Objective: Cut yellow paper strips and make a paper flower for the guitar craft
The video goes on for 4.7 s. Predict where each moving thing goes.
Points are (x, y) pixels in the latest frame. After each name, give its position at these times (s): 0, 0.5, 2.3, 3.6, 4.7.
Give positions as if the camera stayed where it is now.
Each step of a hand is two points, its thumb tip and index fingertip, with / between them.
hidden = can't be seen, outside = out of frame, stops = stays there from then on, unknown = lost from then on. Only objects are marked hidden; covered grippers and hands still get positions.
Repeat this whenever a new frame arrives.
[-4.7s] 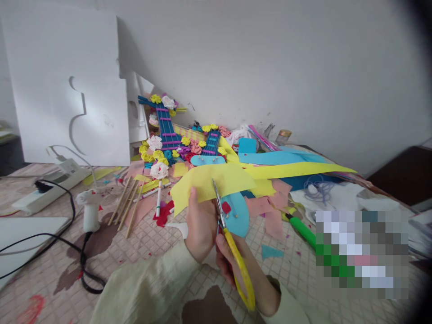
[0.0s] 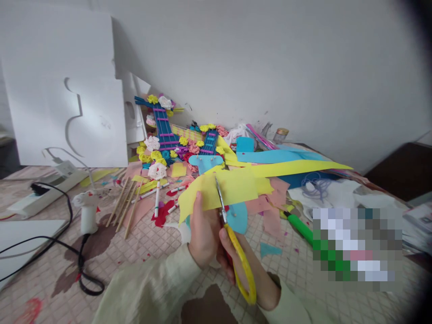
left hand: (200, 191)/(218, 176) (201, 191)/(219, 177) (207, 194)/(227, 184) (206, 197)/(223, 186) (206, 198)/(232, 194)

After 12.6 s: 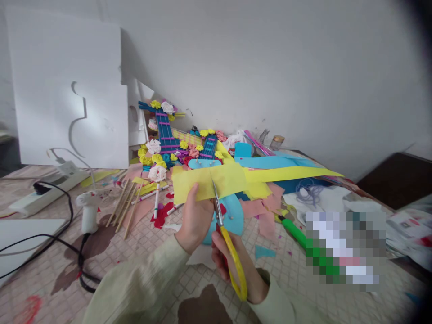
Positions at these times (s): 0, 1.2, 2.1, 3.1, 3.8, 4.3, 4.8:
yellow paper strip: (209, 183) (210, 183) (215, 188) (213, 187) (213, 187) (217, 190) (218, 192)
left hand: (197, 183)/(200, 168) (197, 182)/(200, 167) (205, 187)/(208, 173) (201, 187)/(202, 171) (201, 186)/(204, 172) (206, 190)/(208, 175) (208, 191)/(213, 177)
right hand: (211, 231)/(209, 248) (214, 231)/(214, 255) (218, 228)/(213, 250) (213, 237)/(210, 232) (214, 230)/(214, 254) (222, 227)/(221, 250) (223, 225)/(222, 248)

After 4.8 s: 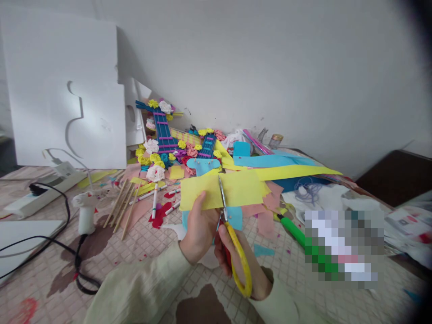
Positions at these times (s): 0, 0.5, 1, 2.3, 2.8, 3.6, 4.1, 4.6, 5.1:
yellow and red scissors: (230, 232) (229, 231) (230, 231) (283, 216) (279, 217) (279, 189) (275, 178) (247, 241) (198, 287)
yellow paper strip: (216, 191) (216, 190) (215, 192) (201, 191) (220, 203) (219, 190) stops
small yellow paper rectangle: hidden hidden hidden (236, 192) (250, 202) (249, 185) (257, 183) (255, 186) (255, 186)
left hand: (206, 191)/(211, 176) (205, 190)/(210, 176) (207, 193)/(213, 179) (204, 190)/(206, 184) (225, 200)/(226, 190) (237, 221)/(229, 200) (249, 236)/(252, 217) (262, 262)/(239, 212) (223, 287)/(213, 233)
right hand: (221, 225)/(220, 247) (219, 226)/(218, 248) (222, 223)/(217, 246) (258, 206)/(254, 211) (251, 206)/(253, 196) (256, 188)/(260, 192) (269, 174)/(270, 174) (232, 243)/(232, 232) (190, 290)/(183, 262)

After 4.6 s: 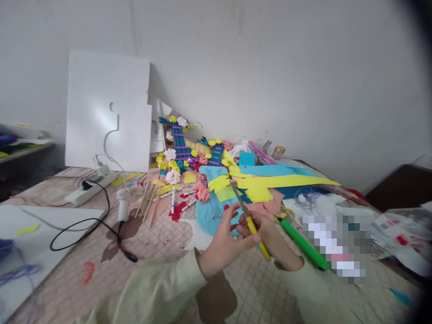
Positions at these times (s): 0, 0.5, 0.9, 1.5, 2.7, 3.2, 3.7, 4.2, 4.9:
yellow and red scissors: (248, 221) (218, 237) (280, 226) (280, 236) stops
yellow paper strip: (225, 193) (225, 193) (225, 193) (225, 193) (219, 216) (214, 220) (214, 230) (222, 250) (223, 264)
left hand: (259, 238)/(244, 206) (232, 251)/(224, 220) (217, 230)/(220, 220) (211, 228)/(215, 226) (205, 225)/(207, 225) (203, 221)/(205, 220) (203, 226)/(200, 226) (216, 235)/(216, 235) (224, 249)/(223, 257)
right hand: (238, 229)/(238, 222) (209, 252)/(204, 237) (279, 232)/(280, 227) (261, 208)/(262, 208) (236, 213)/(236, 214) (230, 217)/(230, 217) (230, 220)/(227, 212) (214, 238)/(215, 241) (219, 230)/(218, 231)

